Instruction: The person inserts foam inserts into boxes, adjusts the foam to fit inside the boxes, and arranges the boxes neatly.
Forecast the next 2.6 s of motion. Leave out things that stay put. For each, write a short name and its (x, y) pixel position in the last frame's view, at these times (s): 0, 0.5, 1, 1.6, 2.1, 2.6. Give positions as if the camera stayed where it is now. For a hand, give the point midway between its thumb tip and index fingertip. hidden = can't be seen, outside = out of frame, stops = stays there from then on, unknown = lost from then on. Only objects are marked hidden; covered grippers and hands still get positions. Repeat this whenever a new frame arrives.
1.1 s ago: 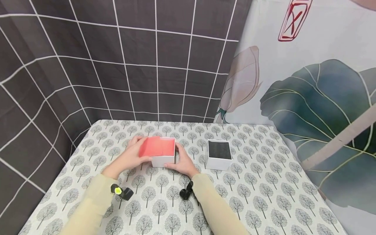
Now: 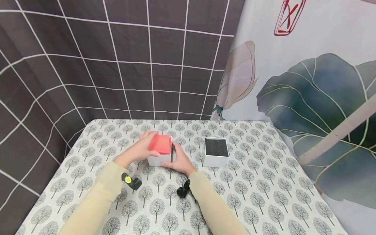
left hand: (162, 142) (165, 142) (160, 140) (162, 145) (169, 147) (170, 147)

